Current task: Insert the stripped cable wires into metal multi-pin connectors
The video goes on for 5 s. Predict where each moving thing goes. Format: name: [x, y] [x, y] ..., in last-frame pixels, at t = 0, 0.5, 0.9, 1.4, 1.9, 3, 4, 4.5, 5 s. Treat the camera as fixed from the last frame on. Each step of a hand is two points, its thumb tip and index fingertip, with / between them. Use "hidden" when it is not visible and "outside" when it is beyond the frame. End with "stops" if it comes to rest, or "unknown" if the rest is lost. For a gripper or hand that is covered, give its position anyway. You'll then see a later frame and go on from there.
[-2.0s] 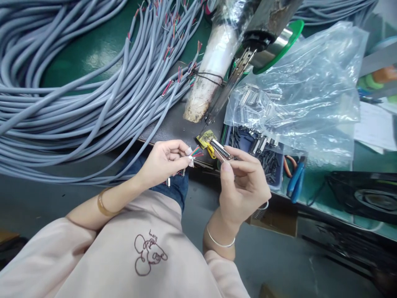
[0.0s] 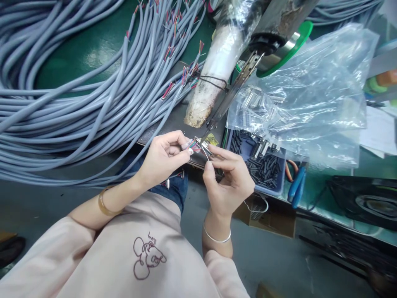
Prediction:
right hand: [206, 161]/[206, 166] [205, 158]/[205, 163] [205, 159]/[204, 166] [205, 159]/[205, 164] [204, 157]/[203, 161] [202, 158]/[203, 161] [202, 158]/[202, 161] [202, 155]/[202, 158] [201, 158]/[202, 163]

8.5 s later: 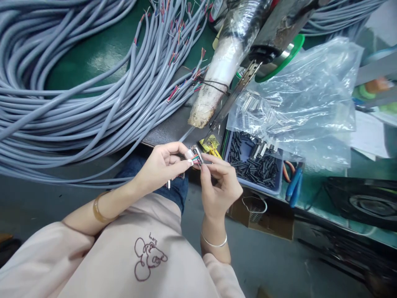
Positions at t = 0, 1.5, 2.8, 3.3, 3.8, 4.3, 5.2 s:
grey cable with stripped colored wires: [184, 162] [185, 150] [186, 150] [186, 153] [186, 149] stops
metal multi-pin connector: [198, 156] [203, 143] [202, 142] [200, 146] [201, 140] stops
left hand: [194, 166]/[188, 162] [195, 150]/[191, 154] [196, 150]/[193, 155] [199, 158]/[191, 158] [198, 152]/[192, 155] [198, 148]/[192, 153] [194, 147]/[195, 154]
right hand: [200, 166]/[202, 168] [204, 155]/[205, 162] [205, 154]/[206, 160] [207, 154]/[207, 159] [205, 152]/[205, 158] [204, 150]/[205, 155] [204, 148]/[204, 152]

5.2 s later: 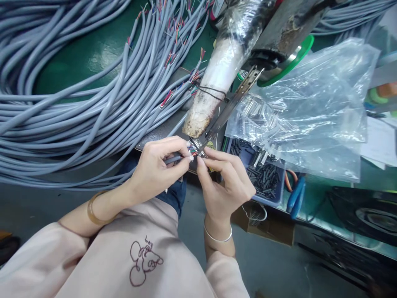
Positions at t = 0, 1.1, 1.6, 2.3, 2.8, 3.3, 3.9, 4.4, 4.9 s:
grey cable with stripped colored wires: [179, 157] [177, 186] [174, 185] [177, 162] [179, 156] stops
metal multi-pin connector: [197, 147] [203, 179] [197, 179] [195, 155] [199, 149] [200, 150] [197, 152] stops
left hand: [188, 156]/[189, 165] [187, 193]/[185, 178] [185, 189]/[185, 192] [186, 164]/[182, 167] [189, 156]/[184, 161] [190, 158]/[187, 161] [189, 161]/[185, 164] [187, 157]/[185, 161] [186, 160]/[187, 165]
right hand: [199, 158]/[199, 163] [202, 184]/[204, 188] [203, 176]/[203, 182] [198, 168]/[197, 175] [199, 163]/[198, 167] [199, 162]/[199, 169] [199, 165]/[199, 174] [198, 160]/[198, 167] [196, 163]/[197, 172]

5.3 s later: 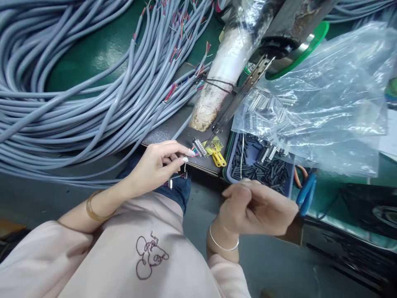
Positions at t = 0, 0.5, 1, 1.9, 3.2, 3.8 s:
grey cable with stripped colored wires: [182, 156] [185, 164] [184, 156] [182, 158] [183, 173] [184, 166]
metal multi-pin connector: [200, 147] [208, 159] [201, 151] [201, 146] [204, 167] [200, 158]
small black heat-shrink sleeve: hidden hidden [248, 151] [205, 165] hidden [198, 171]
left hand: [185, 160]/[193, 160] [185, 167]/[194, 169] [188, 159]/[195, 161] [189, 159]/[191, 162] [191, 175]/[190, 178] [191, 173]/[185, 171]
right hand: [229, 177]/[221, 176] [209, 171]/[206, 175] [243, 148]/[247, 155] [210, 165]/[205, 170] [207, 168]/[202, 160] [204, 175]/[204, 180]

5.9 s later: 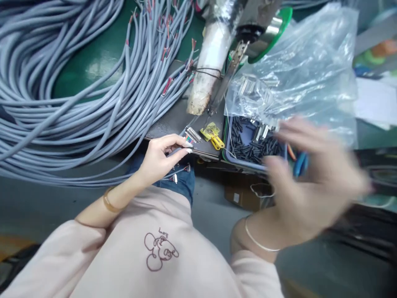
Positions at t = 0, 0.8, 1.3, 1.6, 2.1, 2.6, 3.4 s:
grey cable with stripped colored wires: [180, 145] [184, 156] [183, 148] [187, 137] [189, 131] [189, 131] [192, 169]
metal multi-pin connector: [193, 134] [198, 148] [197, 140] [200, 129] [203, 126] [202, 125] [205, 164]
left hand: [190, 150]/[190, 152] [194, 163]/[188, 161] [195, 153]/[188, 150] [200, 140]/[190, 139] [203, 135]/[193, 134] [203, 136]/[192, 135] [195, 172]/[196, 178]
right hand: [252, 154]/[248, 143] [205, 158]/[200, 158] [204, 154]/[207, 157] [208, 146]/[212, 154] [210, 140]/[213, 146] [208, 137]/[206, 142] unknown

